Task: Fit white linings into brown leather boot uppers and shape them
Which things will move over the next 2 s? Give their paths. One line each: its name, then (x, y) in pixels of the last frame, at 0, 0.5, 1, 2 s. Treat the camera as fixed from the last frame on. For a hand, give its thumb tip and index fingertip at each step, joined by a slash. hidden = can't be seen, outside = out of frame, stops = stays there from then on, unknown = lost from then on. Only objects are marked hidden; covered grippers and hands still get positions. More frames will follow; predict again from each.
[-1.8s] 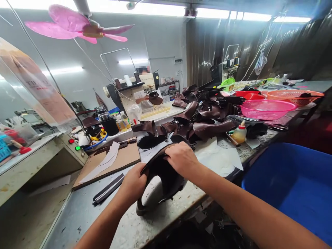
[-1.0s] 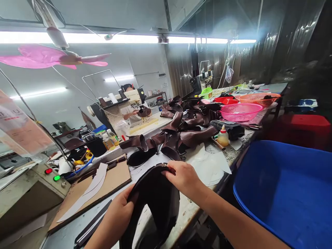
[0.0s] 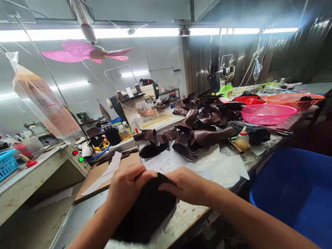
brown leather boot upper: (147, 210) (152, 197) (158, 200) (167, 196)
right hand: (163, 187)/(171, 195) (184, 211)/(178, 212) (190, 206)/(187, 210) (168, 234)/(167, 238)

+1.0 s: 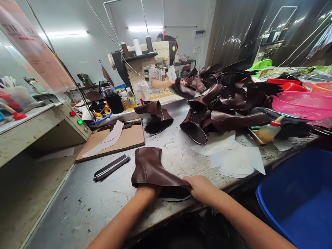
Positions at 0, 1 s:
brown leather boot upper: (156, 174) (168, 174)
left hand: (162, 180)/(161, 172) (152, 187)/(158, 178)
right hand: (190, 187)/(185, 189) (165, 212)/(163, 214)

